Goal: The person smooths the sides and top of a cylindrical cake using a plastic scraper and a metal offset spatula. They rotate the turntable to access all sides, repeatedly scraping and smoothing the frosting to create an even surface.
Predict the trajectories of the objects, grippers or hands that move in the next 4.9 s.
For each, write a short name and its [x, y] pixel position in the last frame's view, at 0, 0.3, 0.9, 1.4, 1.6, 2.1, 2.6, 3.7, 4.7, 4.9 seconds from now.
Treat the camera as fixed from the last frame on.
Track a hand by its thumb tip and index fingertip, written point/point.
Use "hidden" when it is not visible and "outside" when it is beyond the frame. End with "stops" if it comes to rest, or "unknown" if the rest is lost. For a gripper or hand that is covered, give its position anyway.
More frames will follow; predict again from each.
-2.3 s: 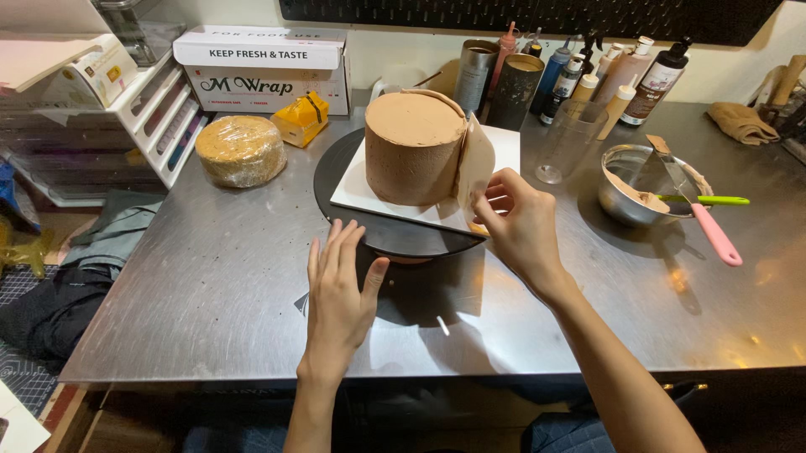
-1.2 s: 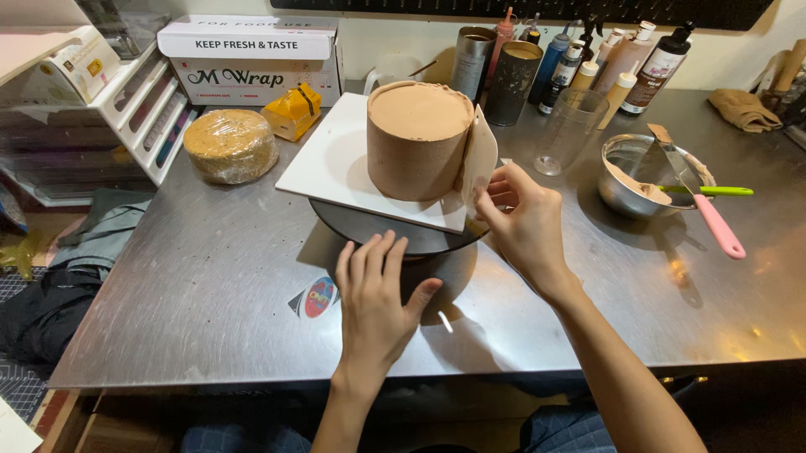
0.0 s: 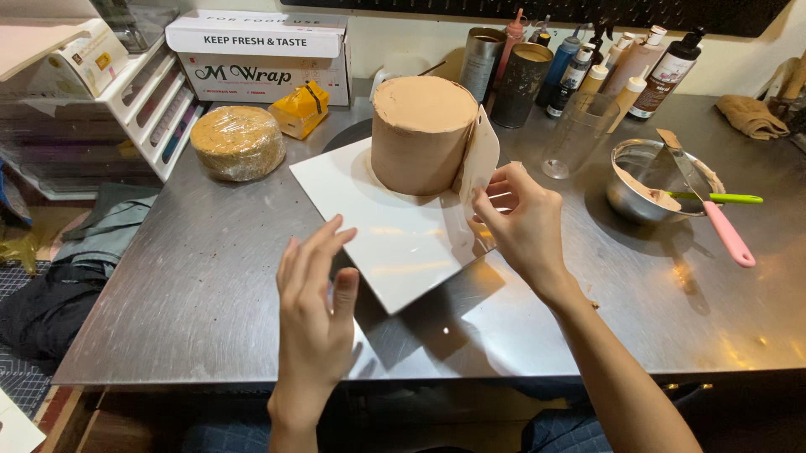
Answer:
chocolate-frosted cylindrical cake: [422, 135] [418, 135] [419, 139] [426, 142] [427, 144] [442, 143] [465, 135] [477, 103] [426, 111] [425, 112]
white square cake board: [397, 208] [429, 209] [450, 194] [442, 172] [435, 165] [416, 158] [442, 153] [505, 122] [463, 150] [461, 158]
black round turntable: [405, 187] [406, 189] [408, 192] [415, 196] [415, 198] [424, 197] [454, 190] [473, 160] [426, 163] [426, 163]
white plastic cake scraper: [480, 160] [477, 158] [478, 162] [486, 165] [487, 166] [495, 172] [596, 248] [523, 265] [372, 247] [314, 222]
pink-handled metal spatula: [703, 198] [703, 198] [703, 198] [703, 198] [703, 198] [703, 198] [703, 198] [635, 200] [612, 136] [610, 140]
left hand: [347, 269]/[352, 233] [331, 245]/[328, 225] [425, 289]/[415, 267] [385, 246]/[363, 226] [419, 272]/[386, 243] [431, 264]/[404, 238] [417, 272]/[424, 260] [488, 241]/[513, 237] [342, 242]/[359, 222] [300, 219]/[317, 197]
right hand: [476, 191]/[485, 188] [473, 193]/[481, 190] [474, 196]/[481, 192] [483, 196]/[488, 195] [483, 198]/[490, 195] [491, 203]/[499, 197] [599, 294]/[598, 279] [655, 273]/[659, 229] [634, 155]/[649, 99] [621, 156]/[632, 130]

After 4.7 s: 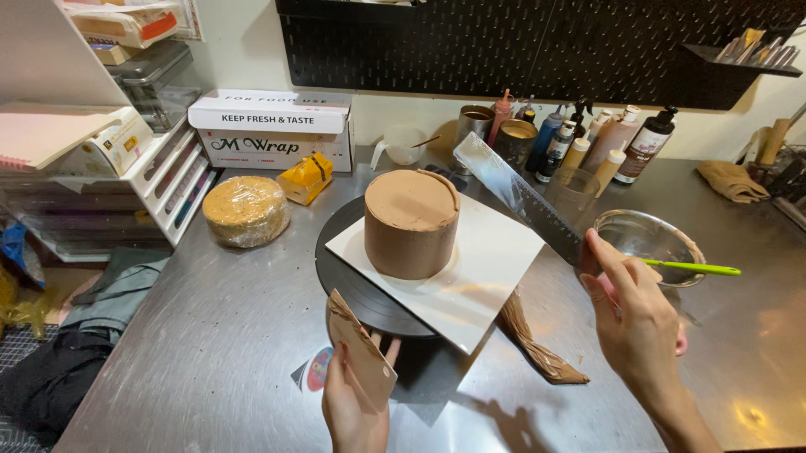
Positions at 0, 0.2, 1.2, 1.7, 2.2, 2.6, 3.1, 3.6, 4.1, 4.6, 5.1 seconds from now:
white square cake board: [443, 258] [442, 263] [398, 279] [380, 264] [380, 255] [383, 245] [390, 235] [405, 232] [419, 234] [428, 248] [436, 258]
white plastic cake scraper: [360, 349] [309, 324] [290, 318] [277, 362] [332, 335] [334, 350] [361, 336] [330, 318] [314, 310] [336, 335] [327, 336]
pink-handled metal spatula: [573, 249] [574, 248] [525, 219] [528, 210] [537, 199] [533, 217] [536, 214] [531, 201] [535, 234] [521, 212] [521, 199]
left hand: [332, 347]/[349, 321] [296, 325]/[312, 297] [264, 312]/[294, 285] [246, 361]/[255, 328] [297, 335]/[316, 307] [298, 346]/[315, 318] [327, 334]/[349, 310] [301, 320]/[323, 295] [286, 313]/[308, 287] [305, 337]/[327, 312] [297, 337]/[317, 305]
right hand: [585, 282]/[592, 238] [577, 278]/[585, 254] [530, 234]/[518, 210] [533, 219]/[519, 197] [544, 210]/[530, 187] [539, 225]/[524, 205] [541, 221]/[529, 202] [538, 212]/[524, 191] [543, 241]/[524, 217] [524, 224]/[515, 204] [522, 209]/[511, 189]

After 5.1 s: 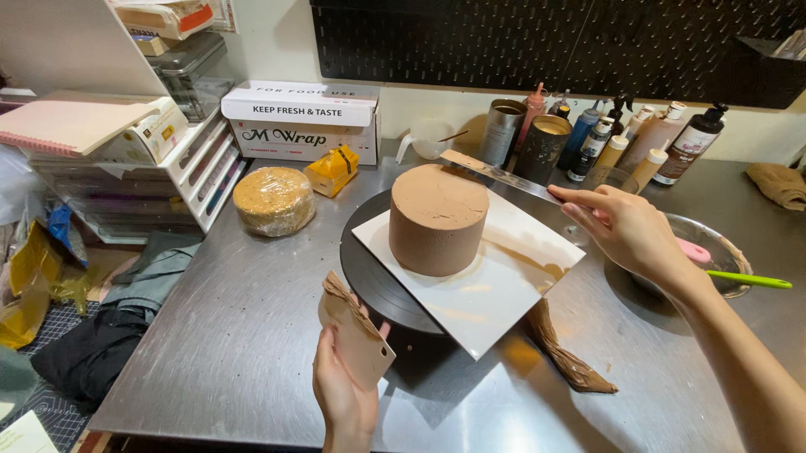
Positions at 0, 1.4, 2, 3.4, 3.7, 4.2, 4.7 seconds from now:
white square cake board: [469, 258] [465, 263] [456, 233] [432, 283] [449, 273] [455, 260] [426, 232]
white plastic cake scraper: [355, 331] [358, 338] [316, 305] [265, 316] [264, 319] [353, 331] [323, 343]
pink-handled metal spatula: [560, 200] [568, 230] [574, 243] [559, 229] [552, 242] [556, 232] [556, 248]
left hand: [326, 331]/[346, 300] [325, 331]/[349, 307] [294, 305]/[310, 278] [241, 318]/[257, 286] [240, 322]/[255, 289] [322, 329]/[343, 301] [290, 342]/[307, 306]
right hand: [563, 211]/[551, 189] [575, 240]/[563, 217] [579, 253]/[564, 227] [564, 239]/[551, 217] [558, 251]/[541, 227] [561, 246]/[544, 220] [560, 259]/[546, 232]

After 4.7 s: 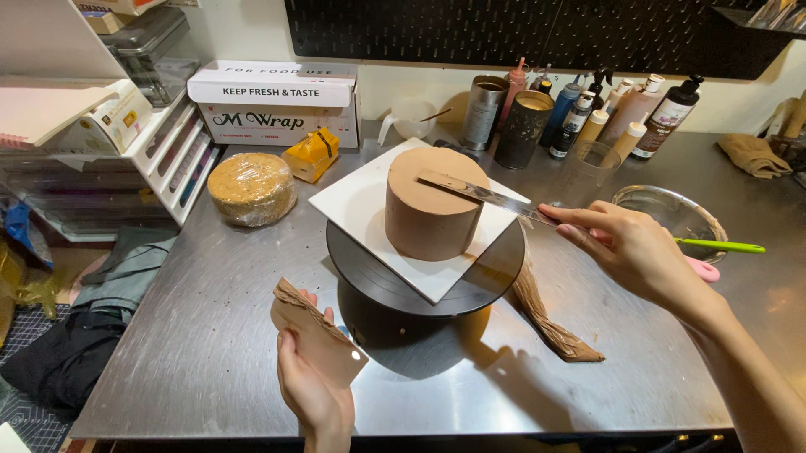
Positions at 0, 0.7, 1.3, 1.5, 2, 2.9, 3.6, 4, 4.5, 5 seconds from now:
chocolate-frosted cylindrical cake: [435, 204] [437, 200] [416, 211] [416, 211] [416, 211] [435, 202] [447, 204] stops
white square cake board: [422, 213] [392, 233] [367, 250] [367, 250] [367, 250] [388, 237] [440, 210] [474, 228] [478, 242] [466, 218]
black round turntable: [426, 248] [430, 250] [407, 266] [407, 266] [407, 266] [425, 252] [440, 250] stops
white plastic cake scraper: [317, 333] [358, 345] [288, 335] [333, 367] [325, 333] [325, 314] [373, 342] [346, 320] [340, 315] [372, 344]
pink-handled metal spatula: [554, 223] [574, 221] [523, 355] [529, 324] [542, 186] [552, 183] [587, 187] [570, 175] [567, 201] [568, 226]
left hand: [282, 335]/[298, 296] [328, 341]/[348, 303] [226, 342]/[263, 332] [260, 362]/[299, 364] [281, 328]/[309, 296] [284, 312]/[310, 284] [346, 330]/[362, 301] [319, 315]/[333, 286] [313, 309]/[331, 281] [336, 332]/[355, 300]
right hand: [559, 235]/[543, 207] [597, 242]/[576, 213] [555, 365]/[528, 349] [578, 326]/[540, 319] [543, 199]/[536, 174] [550, 199]/[544, 169] [604, 213]/[588, 177] [582, 193]/[559, 166] [580, 217]/[557, 193] [582, 244]/[557, 212]

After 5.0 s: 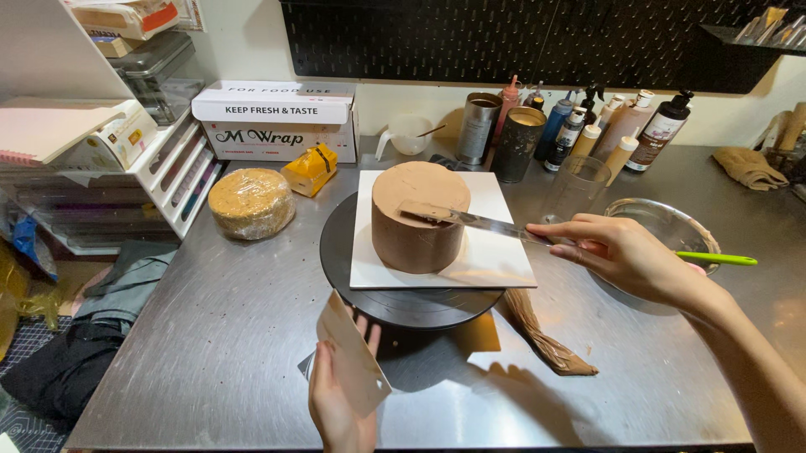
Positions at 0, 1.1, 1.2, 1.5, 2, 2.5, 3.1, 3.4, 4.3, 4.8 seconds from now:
chocolate-frosted cylindrical cake: [419, 218] [422, 210] [421, 210] [416, 208] [401, 210] [404, 214] [418, 220] [423, 219] [401, 226] [401, 226]
white square cake board: [437, 232] [384, 241] [379, 244] [380, 255] [405, 277] [435, 254] [420, 230] [408, 229] [399, 239] [399, 239]
black round turntable: [416, 262] [415, 257] [414, 257] [410, 254] [399, 253] [401, 259] [412, 263] [415, 263] [396, 273] [396, 273]
white plastic cake scraper: [353, 354] [269, 314] [267, 309] [257, 308] [339, 398] [284, 377] [323, 339] [346, 334] [334, 294] [345, 363]
pink-handled metal spatula: [539, 239] [542, 211] [543, 214] [536, 225] [519, 215] [515, 232] [529, 248] [550, 235] [572, 310] [559, 299]
left hand: [316, 342]/[337, 311] [229, 315]/[245, 285] [227, 308]/[245, 281] [212, 308]/[231, 282] [286, 382]/[314, 355] [237, 371]/[263, 338] [291, 335]/[313, 304] [318, 329]/[336, 303] [287, 284]/[317, 277] [278, 338]/[313, 340]
right hand: [551, 256]/[529, 225] [550, 226]/[535, 201] [547, 227]/[535, 202] [540, 239]/[527, 213] [519, 228]/[508, 201] [519, 246]/[504, 218] [534, 264]/[520, 235] [558, 255]/[541, 224] [587, 344]/[585, 296] [589, 293]/[568, 267]

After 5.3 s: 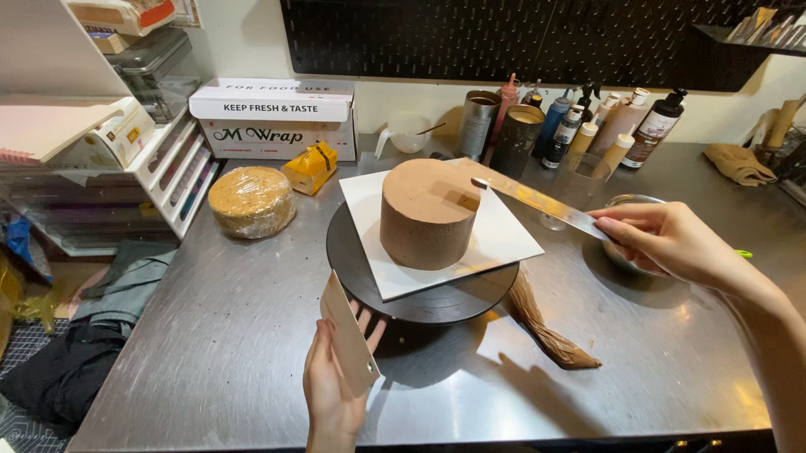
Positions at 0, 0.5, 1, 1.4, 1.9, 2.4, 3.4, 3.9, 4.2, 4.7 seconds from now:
white square cake board: [435, 229] [447, 228] [446, 225] [417, 221] [401, 232] [396, 255] [450, 253] [446, 229] [431, 223] [431, 227]
white plastic cake scraper: [349, 333] [340, 320] [358, 328] [331, 320] [400, 373] [303, 354] [291, 312] [322, 308] [337, 309] [378, 345]
pink-handled metal spatula: [597, 232] [580, 239] [598, 210] [558, 224] [539, 229] [548, 225] [535, 228] [545, 244] [550, 248] [506, 321]
left hand: [319, 324]/[341, 299] [311, 310]/[330, 288] [323, 317]/[347, 298] [297, 315]/[315, 288] [366, 356]/[365, 337] [250, 328]/[283, 305] [253, 307]/[276, 281] [289, 303]/[307, 279] [306, 303]/[325, 281] [348, 334]/[369, 320]
right hand: [599, 224]/[590, 222] [578, 233]/[570, 230] [591, 229]/[579, 188] [559, 235]/[548, 208] [554, 238]/[531, 212] [547, 236]/[538, 211] [531, 239]/[524, 214] [545, 257]/[533, 230] [552, 262]/[537, 233] [526, 352]/[503, 304]

